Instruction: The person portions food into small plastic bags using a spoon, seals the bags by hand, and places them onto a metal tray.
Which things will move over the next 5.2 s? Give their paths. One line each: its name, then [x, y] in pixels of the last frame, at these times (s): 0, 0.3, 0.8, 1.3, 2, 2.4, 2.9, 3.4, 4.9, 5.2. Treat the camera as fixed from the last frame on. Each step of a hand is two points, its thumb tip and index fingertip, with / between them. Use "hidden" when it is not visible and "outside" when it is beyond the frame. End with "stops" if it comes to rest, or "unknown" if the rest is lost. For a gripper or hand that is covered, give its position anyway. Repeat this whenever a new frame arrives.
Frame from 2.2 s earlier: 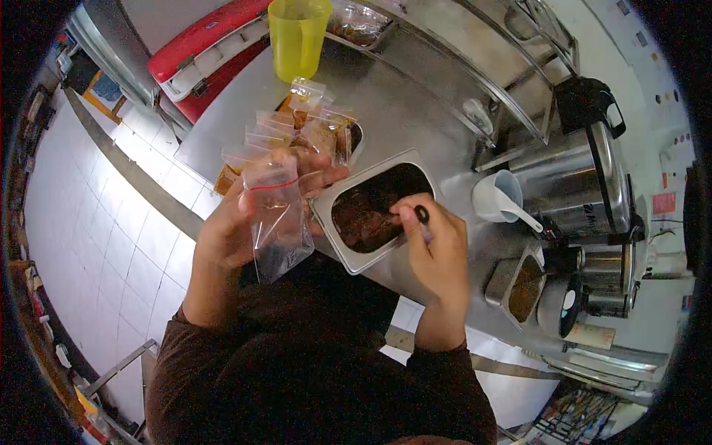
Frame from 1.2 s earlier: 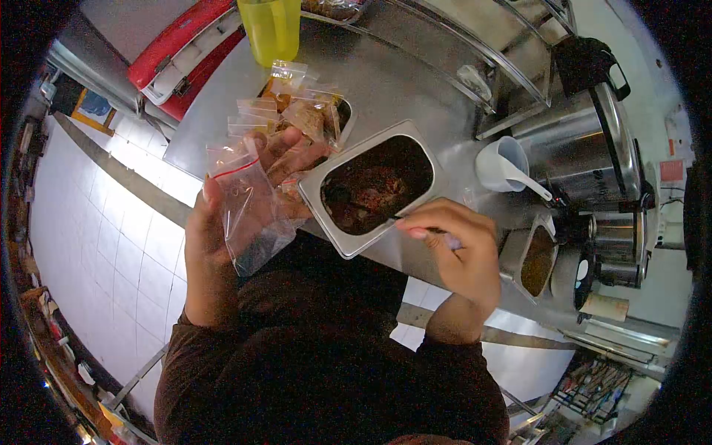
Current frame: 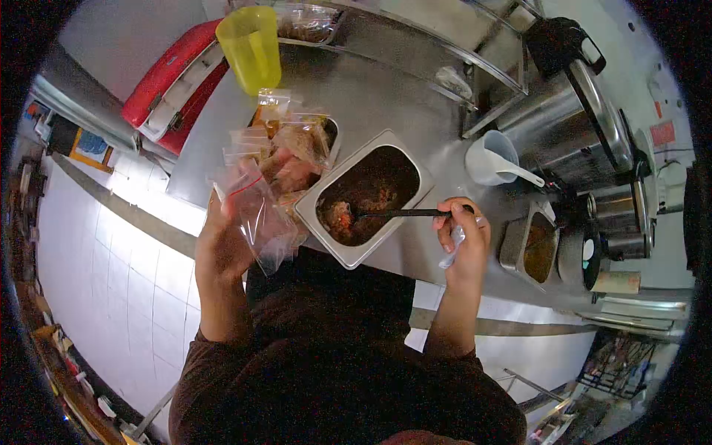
black long-handled spoon: [398, 212] [421, 199] [482, 163] [507, 142] [521, 144] [525, 205] [519, 161] [493, 206] [486, 216] [471, 222]
small clear zip bag: [260, 218] [265, 201] [315, 181] [338, 161] [356, 166] [351, 163] [350, 162] [347, 163] [320, 160] [312, 166]
bunch of empty zip bags: [454, 245] [464, 243] [525, 233] [567, 223] [615, 244] [616, 281] [612, 326] [602, 368] hidden hidden
left hand: [220, 194]/[263, 153] [282, 212]/[249, 165] [345, 209]/[304, 151] [367, 191]/[335, 116] [393, 206]/[342, 99] [391, 196]/[338, 95] [393, 189]/[334, 101] [396, 190]/[332, 100] [373, 176]/[302, 92] [370, 173]/[299, 87]
right hand: [459, 202]/[444, 206] [481, 201]/[466, 191] [567, 196]/[552, 177] [614, 180]/[597, 159] [657, 181]/[630, 151] [639, 345]/[626, 293] [621, 202]/[605, 198] [600, 360]/[600, 309] [541, 355]/[549, 321] [538, 364]/[554, 322]

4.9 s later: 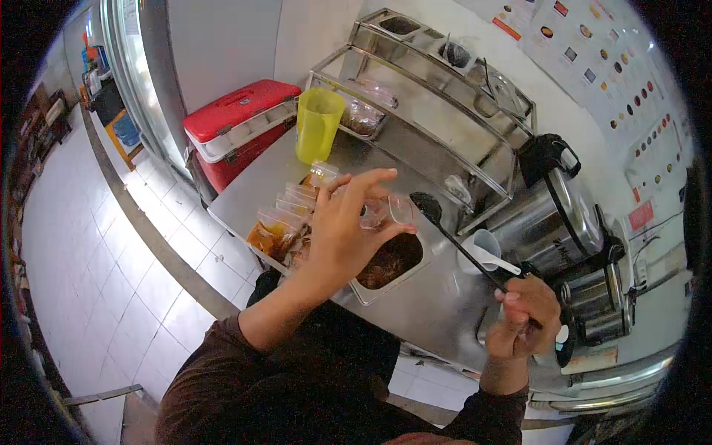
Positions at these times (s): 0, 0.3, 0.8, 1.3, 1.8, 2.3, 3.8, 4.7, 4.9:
black long-handled spoon: [467, 256] [459, 256] [427, 249] [424, 245] [422, 240] stops
small clear zip bag: [386, 211] [381, 214] [379, 215] [405, 246] [400, 262] [371, 280] hidden hidden hidden
small clear zip bag: hidden hidden hidden hidden hidden hidden [395, 291] [410, 294] [406, 283]
bunch of empty zip bags: hidden hidden hidden [439, 281] [428, 292] [416, 304] [427, 298] [432, 307] [433, 303]
left hand: [408, 228]/[392, 174] [407, 227]/[391, 171] [402, 229]/[379, 178] [390, 255]/[383, 209] [389, 257]/[368, 193] [380, 295]/[368, 231] [399, 293]/[398, 281] [388, 297]/[394, 287] [379, 289]/[384, 277]
right hand: [502, 310]/[504, 299] [500, 309]/[506, 293] [441, 245]/[445, 241] [445, 247]/[442, 242] [432, 260]/[427, 261] [384, 292]/[391, 286] [400, 285]/[421, 270] [429, 277]/[430, 276] [422, 271]/[429, 268]

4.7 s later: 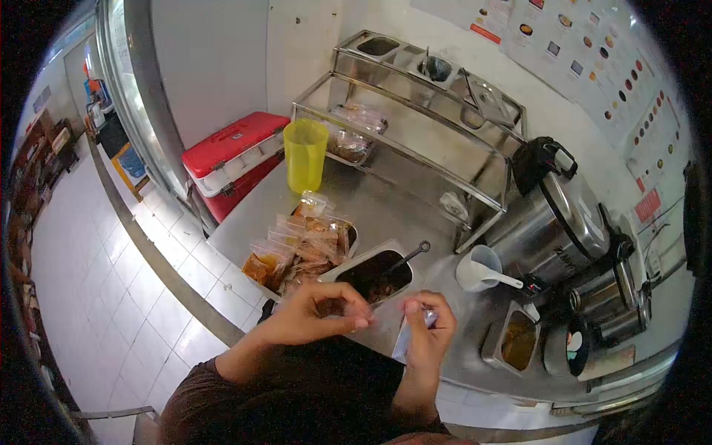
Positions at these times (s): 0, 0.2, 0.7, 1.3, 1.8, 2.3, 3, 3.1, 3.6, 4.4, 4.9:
black long-handled spoon: [400, 263] [400, 263] [400, 263] [400, 263] [400, 263] [400, 263] [400, 263] [400, 263] [388, 274] [370, 288] [373, 287]
small clear zip bag: [386, 320] [382, 309] [358, 284] [373, 289] [390, 286] [353, 320] [328, 296] [313, 282] [297, 288] stops
bunch of empty zip bags: [412, 333] [413, 329] [395, 328] [413, 328] [408, 320] [385, 329] [424, 313] [456, 269] [421, 276] [395, 289] [400, 303]
left hand: [362, 324]/[368, 314] [352, 317]/[358, 305] [360, 318]/[355, 310] [373, 315]/[371, 307] [374, 311]/[373, 307] [352, 318]/[349, 304] [332, 306]/[333, 283] [322, 299]/[319, 271] [282, 254]/[326, 247] [269, 254]/[321, 251] [271, 245]/[321, 241]
right hand: [407, 303]/[409, 302] [400, 296]/[408, 294] [361, 317]/[374, 308] [384, 310]/[386, 303] [394, 297]/[399, 293] [370, 340]/[359, 333] [391, 302]/[397, 284] [427, 255]/[441, 241] [398, 267]/[397, 269] [375, 278]/[377, 279] [384, 277]/[387, 276]

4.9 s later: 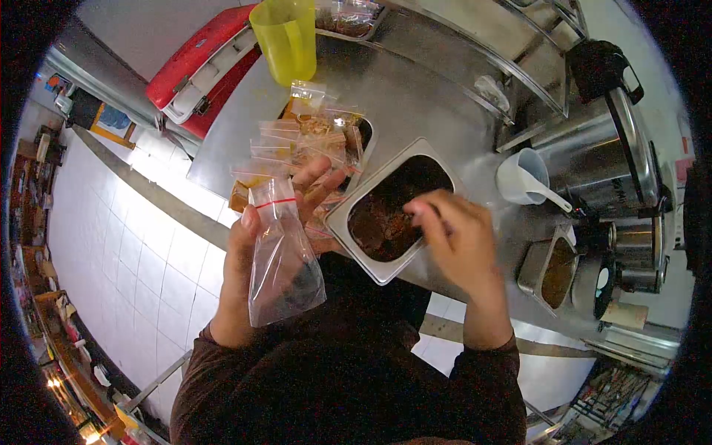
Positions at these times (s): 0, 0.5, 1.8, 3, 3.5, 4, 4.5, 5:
black long-handled spoon: [403, 221] [411, 224] [416, 222] [415, 245] [407, 242] [421, 229] [432, 233] [498, 210]
small clear zip bag: [281, 256] [285, 256] [281, 245] [288, 245] [292, 246] [296, 241] [305, 238] [353, 216]
bunch of empty zip bags: [444, 247] [451, 270] [481, 241] hidden [437, 268] [457, 276] [477, 276] [539, 273]
left hand: [221, 204]/[315, 162] [236, 204]/[321, 165] [222, 194]/[304, 172] [221, 195]/[300, 177] [224, 194]/[297, 184] [227, 194]/[310, 175] [250, 209]/[322, 163] [370, 239]/[333, 176]
right hand: [420, 206]/[423, 202] [448, 205]/[426, 215] [446, 214]/[438, 218] [444, 269]/[438, 262] [409, 247]/[405, 242] [448, 220]/[432, 226] [493, 235]/[477, 231] [580, 233]/[562, 223]

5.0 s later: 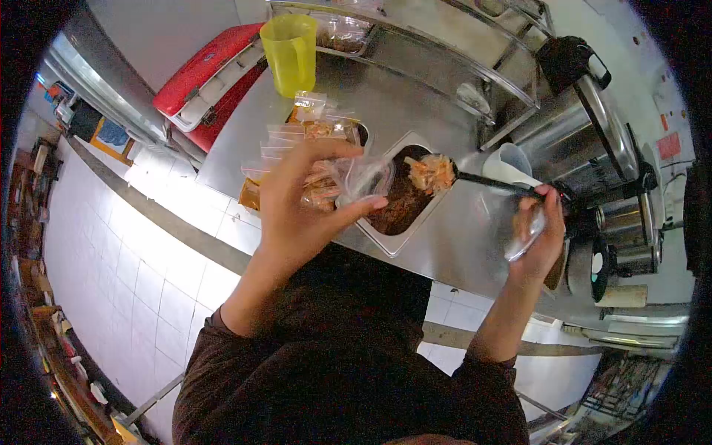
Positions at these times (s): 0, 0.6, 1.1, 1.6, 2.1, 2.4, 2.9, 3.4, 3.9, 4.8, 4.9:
black long-handled spoon: [481, 180] [518, 135] [517, 165] [535, 166] [506, 173] [514, 194] [502, 221] [534, 157] [439, 166] stops
small clear zip bag: [362, 180] [383, 164] [400, 162] [394, 160] [386, 158] [393, 165] [394, 175] [397, 174] [394, 165] [414, 211] [395, 232]
bunch of empty zip bags: [526, 236] [588, 189] [577, 234] [591, 239] [555, 222] [569, 266] [578, 250] [587, 233] [526, 216] [474, 241] [456, 257]
left hand: [376, 201]/[346, 147] [416, 190]/[375, 104] [424, 189]/[383, 111] [421, 179]/[383, 106] [406, 173]/[375, 108] [418, 180]/[380, 111] [418, 189]/[381, 117] [411, 179]/[384, 113] [379, 134]/[370, 102] [367, 203]/[367, 161] [353, 234]/[335, 182]
right hand: [557, 195]/[540, 189] [621, 130]/[597, 122] [621, 205]/[590, 181] [651, 221]/[621, 195] [592, 174]/[574, 174] [624, 251]/[603, 231] [552, 343]/[556, 289] [653, 211]/[622, 190] [555, 160]/[581, 118] [438, 199]/[444, 191] [431, 217]/[429, 207]

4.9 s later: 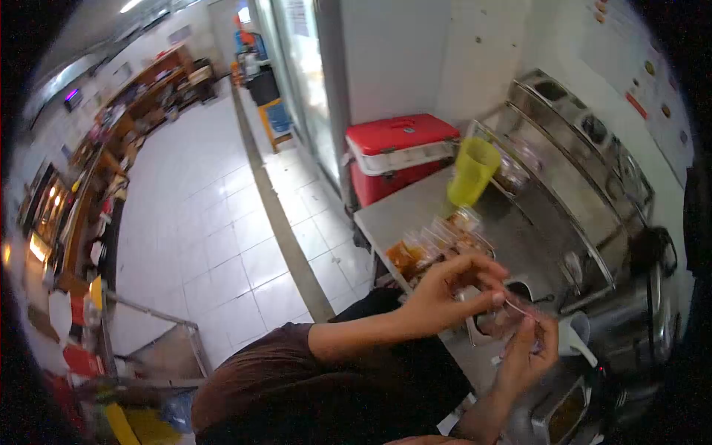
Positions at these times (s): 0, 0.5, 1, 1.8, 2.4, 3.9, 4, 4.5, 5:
small clear zip bag: [507, 315] [455, 366] [451, 372] [505, 252] hidden hidden hidden hidden hidden
small clear zip bag: hidden hidden hidden hidden [527, 359] [516, 278] [508, 270] [514, 268] [519, 282]
bunch of empty zip bags: [525, 348] [503, 372] [479, 394] [549, 385] [543, 365] [525, 336] [524, 336] [531, 329] [533, 324]
left hand: [497, 300]/[500, 273] [443, 373]/[447, 304] [447, 371]/[461, 327] [510, 251]/[516, 231] [510, 362]/[520, 353] [492, 307]/[498, 287] [491, 308]/[494, 292] [504, 298]/[506, 292] [503, 301]/[512, 299]
right hand: [525, 318]/[525, 314] [473, 366]/[477, 355] [456, 377]/[461, 372] [554, 364]/[555, 360] [530, 346]/[551, 337] [507, 313]/[521, 309] [508, 313]/[519, 307] [521, 308]/[527, 301] [525, 302]/[530, 300]

